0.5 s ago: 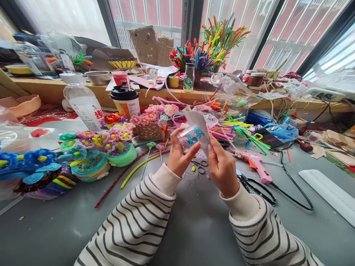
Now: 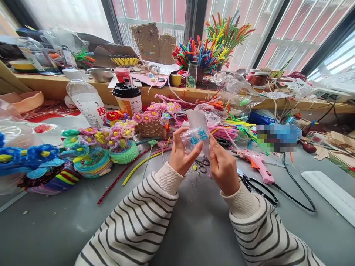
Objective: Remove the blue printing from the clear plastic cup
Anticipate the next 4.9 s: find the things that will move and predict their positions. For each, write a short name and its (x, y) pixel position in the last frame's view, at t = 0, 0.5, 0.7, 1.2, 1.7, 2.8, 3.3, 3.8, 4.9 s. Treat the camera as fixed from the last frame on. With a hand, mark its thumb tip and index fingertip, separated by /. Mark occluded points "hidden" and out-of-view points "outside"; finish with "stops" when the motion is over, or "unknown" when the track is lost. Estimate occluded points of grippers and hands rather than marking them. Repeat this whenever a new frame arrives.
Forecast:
clear plastic cup with blue printing: (194, 138) (194, 140) (194, 140) (190, 139) (188, 139) (189, 139) (184, 138) (185, 135) (196, 154)
sheet of sandpaper: (200, 126) (196, 130) (200, 126) (198, 127) (195, 129) (197, 129) (202, 135) (212, 137) (212, 145)
right hand: (211, 153)/(210, 133) (208, 156)/(206, 136) (209, 155)/(210, 136) (208, 156)/(208, 138) (207, 156)/(208, 138) (207, 157)/(203, 137) (214, 152)/(209, 134) (224, 145)/(222, 130) (218, 138)/(225, 121)

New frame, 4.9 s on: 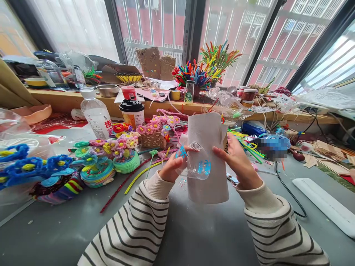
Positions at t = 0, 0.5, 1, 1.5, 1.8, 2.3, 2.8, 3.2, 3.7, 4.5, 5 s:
clear plastic cup with blue printing: (194, 162) (179, 143) (184, 146) (184, 147) (185, 152) (185, 149) (187, 151) (187, 151) (188, 153) (191, 154) (190, 156)
sheet of sandpaper: (209, 154) (227, 138) (210, 153) (205, 156) (216, 150) (207, 155) (209, 153) (209, 155) (210, 156) (221, 148) (212, 156)
left hand: (183, 161)/(196, 152) (180, 144)/(176, 136) (193, 154)/(179, 141) (191, 152)/(185, 144) (199, 161)/(188, 146) (198, 161)/(187, 145) (198, 161)/(187, 144) (199, 164)/(189, 144) (199, 166)/(192, 146) (199, 166)/(191, 145) (199, 168)/(193, 147)
right hand: (212, 148)/(219, 133) (225, 144)/(224, 140) (221, 160)/(211, 145) (217, 161)/(203, 148) (226, 158)/(216, 142) (218, 160)/(205, 149) (218, 159)/(207, 147) (218, 159)/(205, 150) (222, 159)/(206, 150) (231, 155)/(219, 142) (221, 159)/(207, 151)

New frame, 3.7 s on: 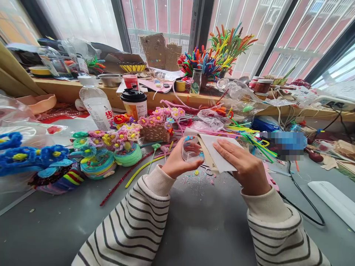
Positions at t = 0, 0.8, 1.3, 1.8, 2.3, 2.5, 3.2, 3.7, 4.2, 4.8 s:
clear plastic cup with blue printing: (192, 149) (196, 150) (195, 152) (196, 148) (197, 144) (191, 146) (185, 147) (187, 146) (187, 146) (190, 146)
sheet of sandpaper: (217, 153) (230, 145) (219, 153) (231, 143) (228, 145) (211, 151) (209, 152) (213, 155) (216, 158) (220, 160)
left hand: (205, 164)/(197, 141) (204, 164)/(197, 141) (205, 166)/(199, 143) (197, 161)/(196, 144) (197, 150)/(196, 138) (203, 160)/(197, 140) (202, 157)/(189, 136) stops
right hand: (231, 157)/(213, 146) (242, 153)/(229, 138) (230, 157)/(215, 147) (245, 155)/(231, 136) (239, 154)/(226, 137) (224, 157)/(211, 143) (223, 154)/(209, 143) (229, 155)/(212, 146) (229, 158)/(213, 149) (234, 161)/(216, 151)

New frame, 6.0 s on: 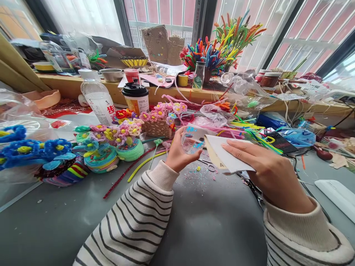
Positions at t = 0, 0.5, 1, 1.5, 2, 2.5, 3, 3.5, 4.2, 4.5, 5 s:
clear plastic cup with blue printing: (193, 140) (193, 140) (192, 140) (193, 139) (195, 141) (189, 133) (188, 132) (187, 137) (185, 129) (183, 125) (182, 124)
sheet of sandpaper: (228, 154) (223, 150) (222, 154) (244, 146) (231, 174) (234, 165) (231, 168) (232, 169) (228, 170) stops
left hand: (204, 153)/(190, 129) (204, 152)/(189, 129) (204, 153)/(189, 128) (200, 148)/(190, 129) (207, 154)/(191, 129) (195, 138)/(189, 123) (187, 138)/(184, 113) (177, 148)/(191, 114) (171, 128)/(193, 122) (178, 125)/(185, 119) (179, 127)/(181, 117)
right hand: (238, 157)/(222, 146) (239, 155)/(221, 142) (236, 157)/(218, 145) (257, 154)/(241, 138) (225, 174)/(207, 172) (237, 166)/(213, 160) (235, 171)/(208, 162) (232, 171)/(207, 164) stops

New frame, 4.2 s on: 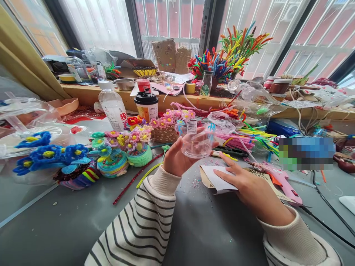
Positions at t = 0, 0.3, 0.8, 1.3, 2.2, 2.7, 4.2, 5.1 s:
clear plastic cup with blue printing: (196, 137) (193, 132) (193, 132) (201, 113) (208, 100) (217, 100) (195, 130) (207, 145)
sheet of sandpaper: (240, 180) (239, 180) (239, 181) (235, 183) (234, 182) (234, 182) (256, 155) (239, 160)
left hand: (183, 137)/(204, 130) (189, 133)/(195, 127) (190, 135)/(191, 125) (176, 107)/(208, 108) (182, 90)/(218, 93) (193, 95)/(217, 93) (208, 135)/(195, 125) (216, 157)/(198, 131)
right hand: (244, 183)/(215, 173) (243, 183)/(215, 173) (243, 182)/(215, 172) (228, 179)/(209, 171) (228, 180)/(208, 170) (226, 180)/(208, 170) (272, 170)/(257, 146) (257, 169)/(235, 154)

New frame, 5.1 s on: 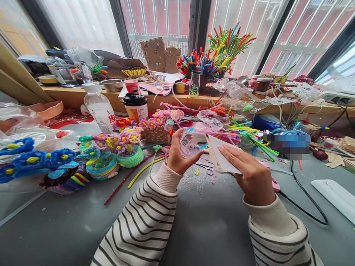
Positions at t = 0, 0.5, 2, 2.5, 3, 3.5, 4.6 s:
clear plastic cup with blue printing: (194, 143) (192, 141) (191, 144) (194, 143) (194, 141) (194, 144) (185, 138)
sheet of sandpaper: (223, 154) (225, 153) (220, 159) (222, 156) (225, 151) (225, 151) (234, 146)
left hand: (202, 154)/(185, 130) (201, 153)/(182, 127) (203, 154)/(185, 128) (203, 154)/(185, 128) (203, 154)/(185, 127) (203, 154)/(185, 127) (195, 144)/(183, 133)
right hand: (238, 162)/(219, 150) (240, 162)/(220, 149) (238, 163)/(219, 147) (239, 162)/(221, 145) (240, 164)/(222, 145) (239, 163)/(223, 143) (249, 162)/(236, 139)

